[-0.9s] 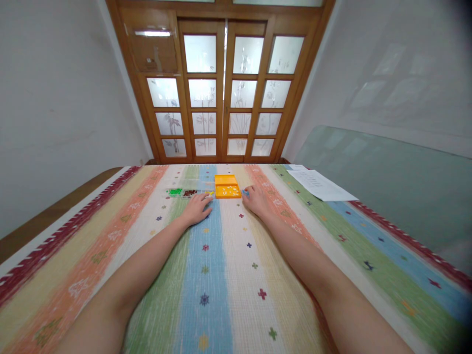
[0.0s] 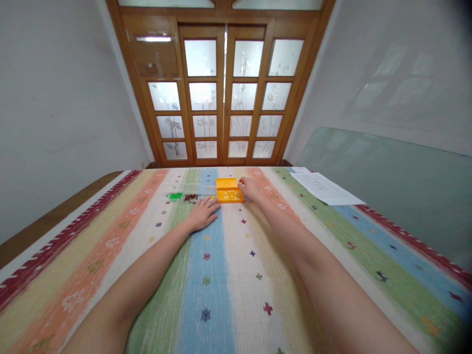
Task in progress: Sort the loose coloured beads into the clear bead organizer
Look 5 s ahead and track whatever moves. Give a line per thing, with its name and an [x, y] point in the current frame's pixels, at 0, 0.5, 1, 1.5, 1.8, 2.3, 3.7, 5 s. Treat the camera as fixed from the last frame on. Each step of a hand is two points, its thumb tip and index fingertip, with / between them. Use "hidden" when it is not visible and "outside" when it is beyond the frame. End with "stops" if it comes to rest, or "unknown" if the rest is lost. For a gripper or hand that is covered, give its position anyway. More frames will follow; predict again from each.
left hand: [217, 216]/[222, 206] [218, 216]/[222, 208] [215, 213]/[218, 206] [203, 201]/[205, 198] [193, 195]/[194, 187] [196, 197]/[195, 185] [201, 207]/[202, 197] [189, 205]/[184, 193]

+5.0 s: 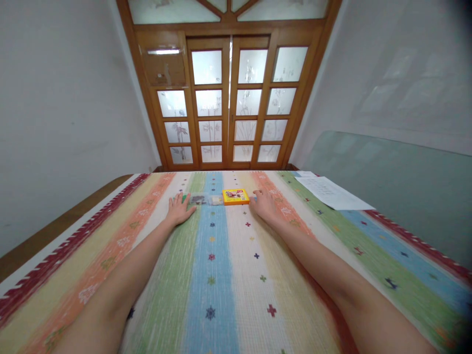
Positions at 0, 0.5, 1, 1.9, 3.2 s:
yellow plastic box with hinged lid: [236, 197] [236, 197] [235, 197] [265, 193] [267, 191]
clear bead organizer: [201, 200] [201, 200] [200, 201] [232, 196] [234, 193]
small clear bag of blue beads: [257, 200] [257, 200] [259, 199] [291, 196] [291, 196]
left hand: [195, 207]/[189, 196] [197, 210]/[194, 198] [201, 213]/[197, 199] [238, 206]/[231, 194] [223, 210]/[222, 196]
right hand: [252, 198]/[253, 194] [254, 204]/[252, 194] [246, 206]/[245, 195] [268, 203]/[270, 193] [265, 200]/[265, 193]

